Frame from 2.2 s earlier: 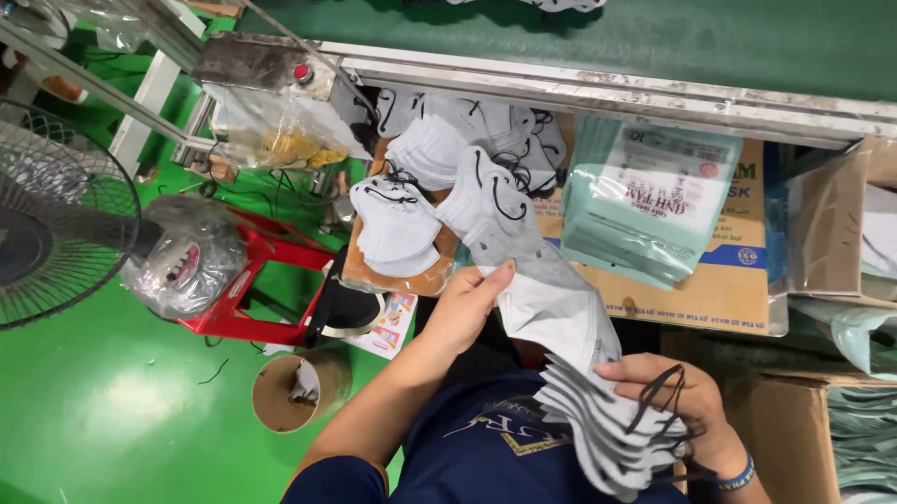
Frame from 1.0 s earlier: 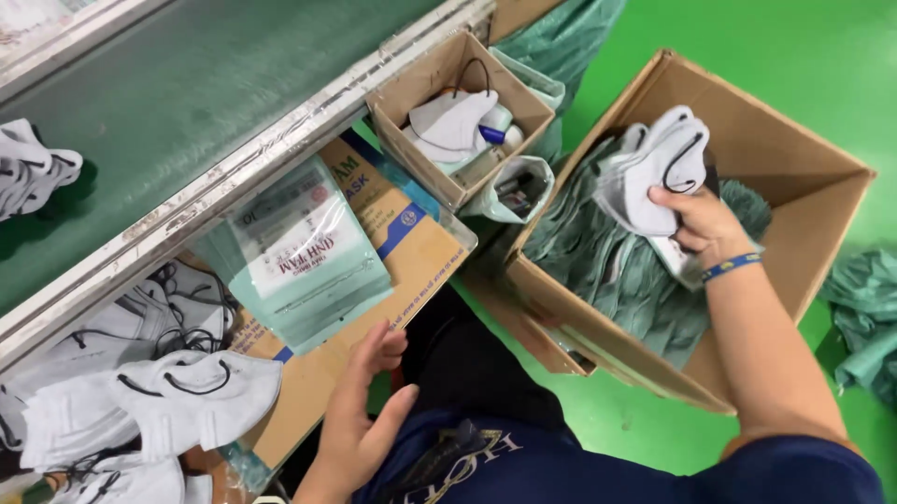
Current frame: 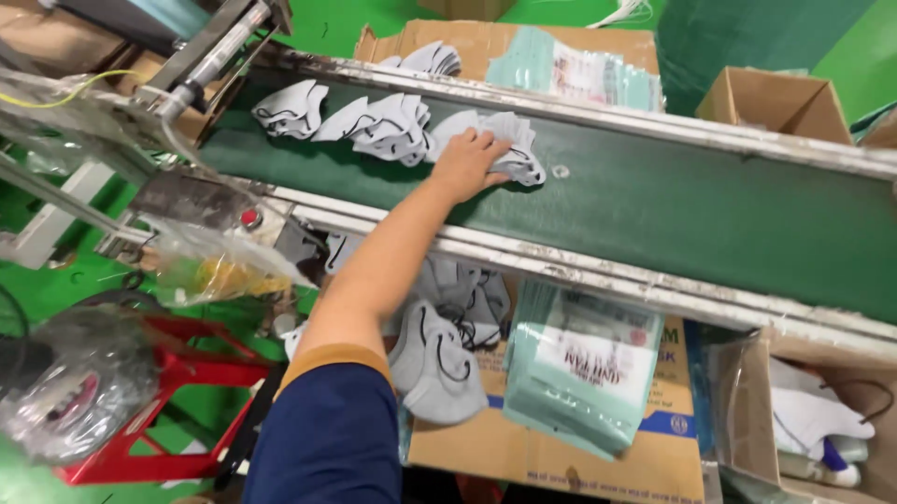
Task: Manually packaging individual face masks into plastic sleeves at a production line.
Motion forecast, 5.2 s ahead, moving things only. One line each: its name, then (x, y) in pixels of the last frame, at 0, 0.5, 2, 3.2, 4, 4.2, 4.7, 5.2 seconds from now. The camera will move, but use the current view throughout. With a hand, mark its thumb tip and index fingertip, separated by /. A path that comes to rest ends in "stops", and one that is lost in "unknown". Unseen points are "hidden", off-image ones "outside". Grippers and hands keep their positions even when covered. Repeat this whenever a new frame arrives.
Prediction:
stack of grey face masks: (493, 147) (592, 275) (559, 470) outside (539, 473) (554, 460) (546, 450) (598, 429)
left hand: (505, 183)/(508, 144) (587, 297)/(577, 275) (525, 465)/(547, 430) (486, 470)/(490, 462) (498, 463)/(530, 432) outside/(553, 427) (535, 461)/(542, 402) outside/(542, 404)

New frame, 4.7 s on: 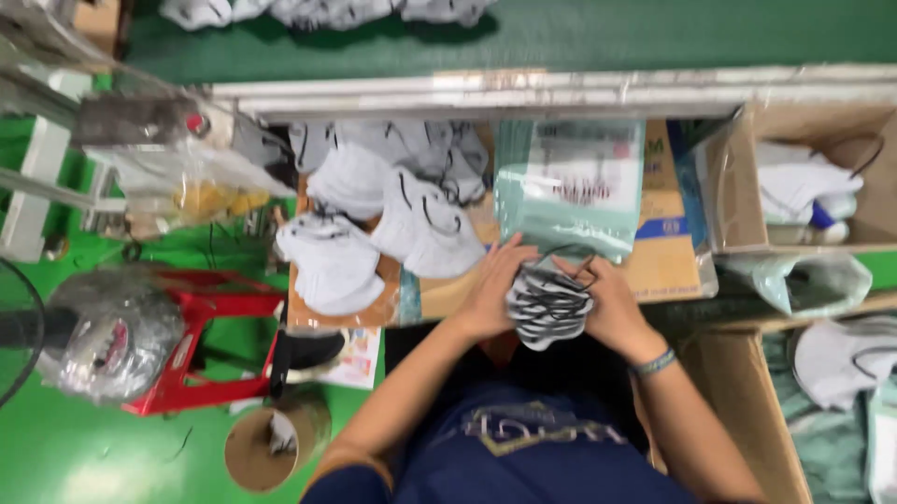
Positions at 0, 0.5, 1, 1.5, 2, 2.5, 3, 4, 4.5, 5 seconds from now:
stack of grey face masks: (549, 301) (596, 271) (532, 347) (569, 319) (571, 318) (522, 298) (529, 281) (586, 376) (571, 372) outside
green printed plastic sleeve: (572, 182) (572, 182) (570, 200) (566, 194) (566, 211) (591, 229) (570, 257) (585, 363) (574, 360) outside
stack of grey face masks: (446, 10) (446, 10) (446, 10) (446, 10) (446, 10) (446, 10) (446, 10) (446, 10) (446, 10) outside
left hand: (541, 313)/(538, 258) (544, 343)/(535, 256) (517, 335)/(531, 304) (563, 315)/(575, 284) (570, 313)/(580, 279) (485, 299)/(518, 257) (488, 276)/(526, 238) (546, 352)/(542, 331) (535, 322)/(538, 304) (450, 42)/outside
right hand: (571, 314)/(556, 264) (573, 311)/(581, 281) (599, 248)/(592, 229) (591, 236)/(592, 228) (578, 212)/(568, 198) (619, 218)/(595, 208) (589, 250)/(579, 225) (583, 338)/(572, 318) (598, 317)/(589, 305) (870, 127)/outside

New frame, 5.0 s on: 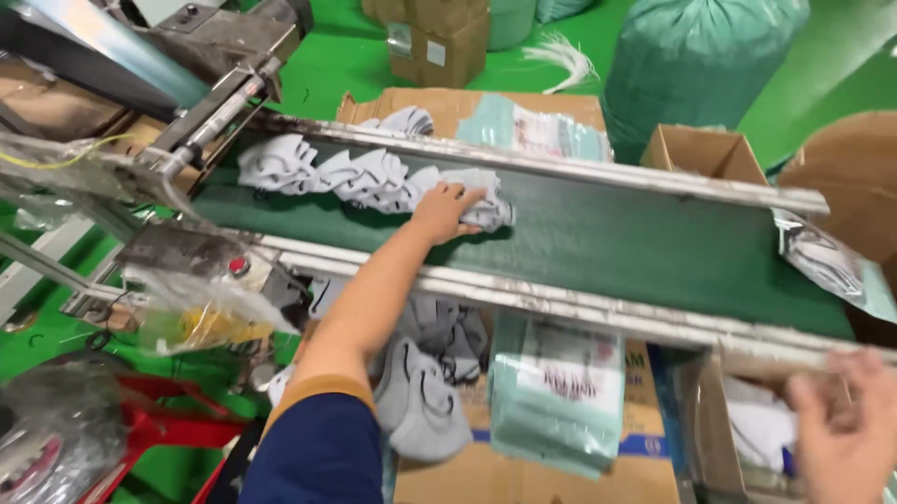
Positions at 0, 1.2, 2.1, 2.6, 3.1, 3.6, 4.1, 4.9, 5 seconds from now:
stack of grey face masks: (469, 199) (528, 465) outside outside outside outside (548, 488) outside outside
left hand: (475, 231)/(482, 188) (517, 503)/(516, 426) (506, 491)/(516, 482) (482, 482)/(477, 481) (451, 447)/(455, 471) (490, 477)/(502, 481) outside/(529, 444) outside/(500, 493) outside/(527, 492)
right hand: (808, 383)/(828, 366) (526, 492)/(535, 439) outside outside outside outside (561, 490)/(573, 434) (566, 427)/(563, 409) (561, 423)/(560, 407)

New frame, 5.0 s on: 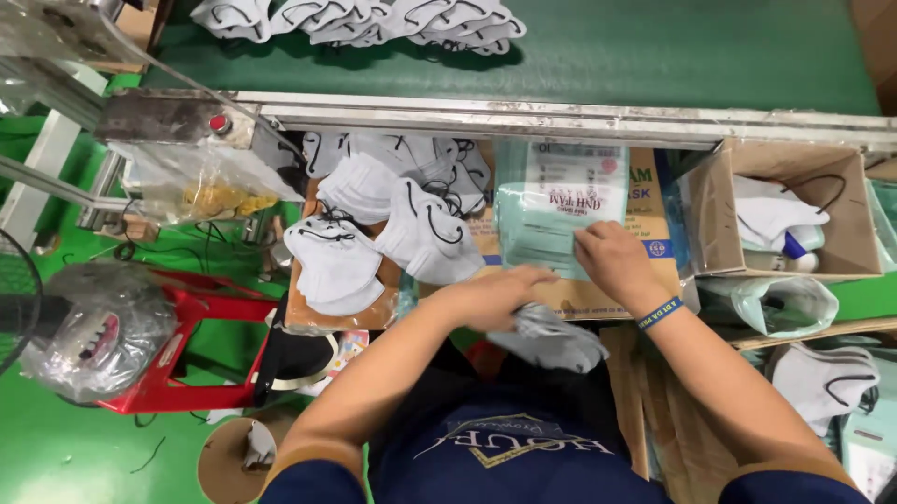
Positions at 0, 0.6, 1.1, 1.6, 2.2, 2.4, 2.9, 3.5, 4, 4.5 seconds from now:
stack of grey face masks: (549, 340) (559, 321) (529, 278) (572, 253) (563, 374) (565, 378) (562, 344) outside outside hidden
green printed plastic sleeve: (562, 207) (568, 212) (563, 260) (564, 245) (546, 370) (559, 363) (559, 331) outside outside hidden
stack of grey face masks: (465, 22) (465, 22) (465, 22) (465, 22) (465, 22) (465, 22) (465, 22) (462, 7) (617, 69) (541, 256)
left hand: (518, 323)/(547, 310) (549, 311)/(571, 293) (500, 271)/(531, 240) (527, 290)/(543, 274) (576, 386)/(579, 367) (533, 348)/(523, 345) (534, 306)/(524, 298) (450, 49)/(470, 11) (579, 167)/(562, 116) (528, 286)/(533, 245)
right hand: (578, 248)/(576, 234) (579, 226)/(560, 205) (576, 257)/(568, 241) (538, 295)/(537, 253) (561, 349)/(567, 280) (569, 343)/(566, 333) (610, 308)/(606, 303) (698, 110)/(720, 74) (559, 196)/(573, 158) (547, 303)/(553, 247)

